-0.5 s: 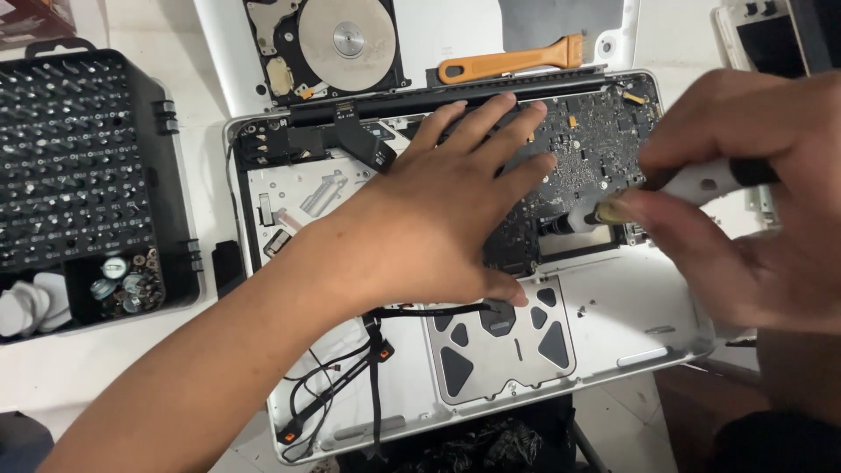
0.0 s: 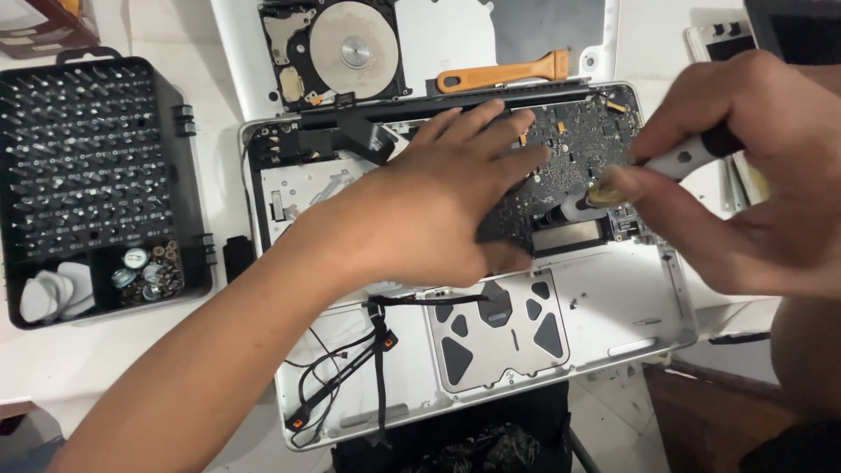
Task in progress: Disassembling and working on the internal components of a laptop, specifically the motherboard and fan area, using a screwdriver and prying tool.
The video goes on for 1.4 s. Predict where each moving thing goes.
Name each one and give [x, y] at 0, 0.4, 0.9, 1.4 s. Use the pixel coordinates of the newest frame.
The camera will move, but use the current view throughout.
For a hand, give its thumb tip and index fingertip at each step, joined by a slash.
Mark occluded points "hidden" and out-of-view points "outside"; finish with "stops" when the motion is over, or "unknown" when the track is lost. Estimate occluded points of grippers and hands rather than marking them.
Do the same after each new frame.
gray and black precision screwdriver: [650, 172] [617, 124] [584, 127] [584, 141]
left hand: [517, 265]/[545, 147] [428, 178]/[477, 150] [422, 176]/[447, 169] [424, 176]/[440, 185]
right hand: [614, 178]/[653, 123] [567, 119]/[608, 88] [541, 122]/[568, 131] [532, 132]/[562, 150]

